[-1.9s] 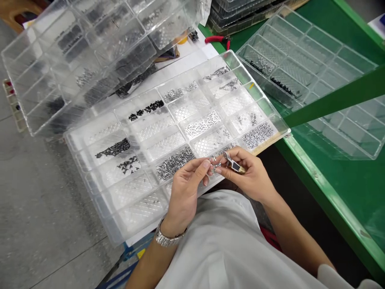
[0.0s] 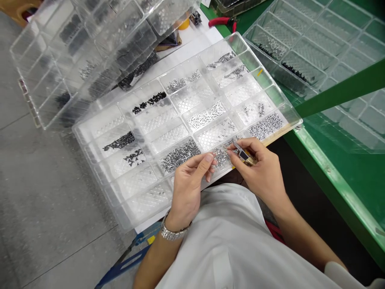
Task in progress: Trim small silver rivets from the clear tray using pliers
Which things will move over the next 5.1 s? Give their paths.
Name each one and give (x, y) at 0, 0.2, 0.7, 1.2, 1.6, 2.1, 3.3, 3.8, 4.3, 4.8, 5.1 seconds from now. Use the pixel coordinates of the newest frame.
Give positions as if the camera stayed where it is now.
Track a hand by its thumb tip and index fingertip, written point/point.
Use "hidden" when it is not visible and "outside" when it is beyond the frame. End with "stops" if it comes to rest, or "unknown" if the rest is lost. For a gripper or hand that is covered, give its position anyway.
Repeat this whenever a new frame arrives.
small black and yellow pliers: (243, 154) (243, 155) (225, 160) (216, 158) (221, 157) (222, 166) (219, 155) (220, 155) (220, 155) (220, 154) (216, 152)
bunch of small silver rivets: (214, 157) (213, 157) (200, 167) (192, 169) (199, 166) (198, 157) (203, 147) stops
left hand: (214, 156)/(215, 156) (212, 157)/(215, 158) (199, 168)/(206, 168) (192, 170)/(196, 169) (200, 171)/(199, 167) (199, 160)/(200, 158) (202, 149)/(204, 149) (203, 149)/(204, 149) (203, 148)/(205, 148) (202, 147)/(204, 147) (202, 145)/(203, 146)
right hand: (229, 153)/(233, 148) (224, 158)/(229, 151) (203, 168)/(211, 159) (212, 165)/(211, 162) (213, 164)/(211, 162) (211, 165)/(210, 168) (210, 154)/(210, 162) (210, 154)/(209, 161) (210, 153)/(210, 161) (210, 153)/(211, 163) (208, 150)/(209, 161)

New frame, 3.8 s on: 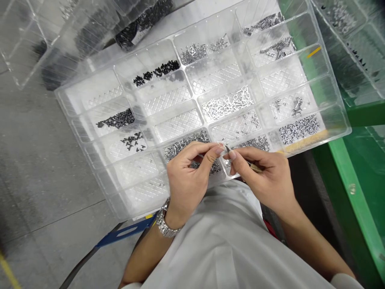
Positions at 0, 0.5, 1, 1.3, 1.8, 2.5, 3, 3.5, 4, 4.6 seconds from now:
small black and yellow pliers: (242, 160) (242, 158) (241, 157) (235, 153) (235, 152) (236, 152) (238, 151) (240, 152) stops
bunch of small silver rivets: (223, 146) (222, 145) (222, 142) (221, 142) (219, 139) (222, 142) (223, 144) stops
left hand: (222, 148)/(223, 148) (222, 148)/(224, 147) (221, 145)/(223, 146) (221, 143)/(221, 144) (220, 140)/(218, 142) (221, 144)/(223, 144) (222, 145)/(224, 146) (223, 145)/(225, 147) (225, 146)/(225, 147) (227, 145)/(228, 148)
right hand: (230, 157)/(226, 163) (230, 156)/(226, 163) (229, 154)/(226, 165) (228, 150)/(223, 160) (225, 146)/(222, 160) (229, 148)/(225, 163) (229, 149)/(225, 161) stops

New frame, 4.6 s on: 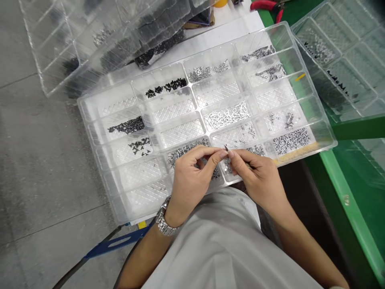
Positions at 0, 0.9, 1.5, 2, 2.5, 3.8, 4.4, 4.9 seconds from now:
small black and yellow pliers: (239, 158) (239, 152) (243, 154) (251, 146) (239, 165) (230, 181) (219, 217) (216, 208)
bunch of small silver rivets: (225, 152) (226, 145) (222, 147) (218, 151) (210, 156) (202, 176) (185, 206) (186, 212)
left hand: (226, 152)/(226, 155) (229, 145)/(226, 148) (222, 149)/(222, 149) (218, 155)/(219, 152) (210, 157)/(211, 156) (202, 185)/(203, 177) (188, 211)/(180, 215) (190, 219)/(185, 223)
right hand: (230, 155)/(224, 164) (230, 146)/(228, 164) (233, 147)/(226, 157) (240, 145)/(233, 143) (229, 163)/(224, 165) (207, 177)/(207, 174) (194, 207)/(193, 210) (190, 207)/(191, 208)

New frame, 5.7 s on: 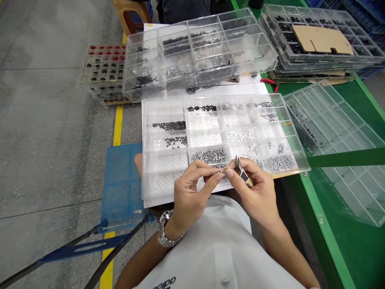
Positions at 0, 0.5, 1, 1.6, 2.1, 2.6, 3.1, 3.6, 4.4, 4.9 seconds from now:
small black and yellow pliers: (242, 173) (242, 172) (242, 171) (239, 177) (238, 169) (241, 159) (227, 141) (220, 164) (228, 166) (234, 162)
bunch of small silver rivets: (223, 171) (222, 168) (222, 167) (222, 171) (224, 173) (203, 168) (198, 164) (204, 165) (212, 166) (211, 166)
left hand: (221, 177)/(225, 172) (222, 175)/(224, 169) (220, 172)/(223, 167) (221, 176)/(224, 171) (222, 178)/(224, 172) (204, 173)/(204, 167) (196, 169)/(198, 165) (205, 169)/(206, 168) (212, 171)/(214, 171) (209, 171)/(211, 167)
right hand: (226, 172)/(227, 173) (226, 170)/(227, 171) (226, 170)/(226, 168) (226, 173)/(227, 174) (228, 172)/(227, 177) (231, 156)/(231, 157) (221, 139)/(219, 139) (206, 168)/(206, 164) (214, 167)/(212, 167) (219, 162)/(218, 163)

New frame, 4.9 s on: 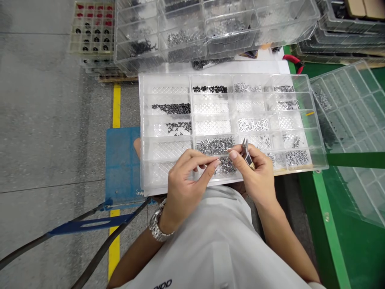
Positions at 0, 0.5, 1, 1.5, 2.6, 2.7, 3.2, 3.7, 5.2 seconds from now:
small black and yellow pliers: (247, 156) (242, 160) (246, 143) (237, 109) (277, 151) (276, 157) (265, 161) (295, 161) (280, 164)
bunch of small silver rivets: (220, 159) (223, 158) (221, 160) (218, 163) (231, 163) (230, 162) (230, 162) (266, 156) (253, 155)
left hand: (217, 164)/(220, 160) (217, 165)/(225, 160) (219, 164)/(222, 161) (215, 166)/(219, 167) (230, 160)/(232, 170) (227, 158)/(230, 168) (228, 160)/(231, 169) (250, 142)/(267, 147) (252, 147)/(258, 141)
right hand: (230, 154)/(227, 156) (225, 157)/(225, 161) (231, 136)/(229, 138) (227, 106)/(225, 108) (269, 148)/(266, 145) (266, 152)/(264, 151) (256, 160)/(255, 161) (269, 158)/(275, 158) (260, 157)/(264, 157)

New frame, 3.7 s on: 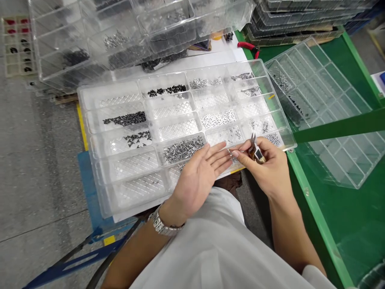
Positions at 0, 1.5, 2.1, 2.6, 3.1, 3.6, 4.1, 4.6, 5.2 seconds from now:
small black and yellow pliers: (257, 152) (241, 159) (235, 170) (242, 181) (238, 160) (244, 157) stops
bunch of small silver rivets: (230, 153) (215, 155) (206, 166) (183, 181) (179, 167) (184, 159) (188, 160) (185, 161) (181, 161)
left hand: (209, 142)/(229, 144) (211, 148)/(219, 140) (192, 157)/(201, 145) (169, 167)/(196, 151) (172, 158)/(193, 137) (166, 146)/(197, 131) (180, 152)/(205, 133) (165, 146)/(202, 135) (188, 156)/(191, 137)
right hand: (233, 154)/(240, 153) (220, 157)/(226, 155) (211, 171)/(218, 165) (217, 180)/(225, 173) (220, 161)/(224, 158) (226, 156)/(229, 153) (228, 154)/(230, 151) stops

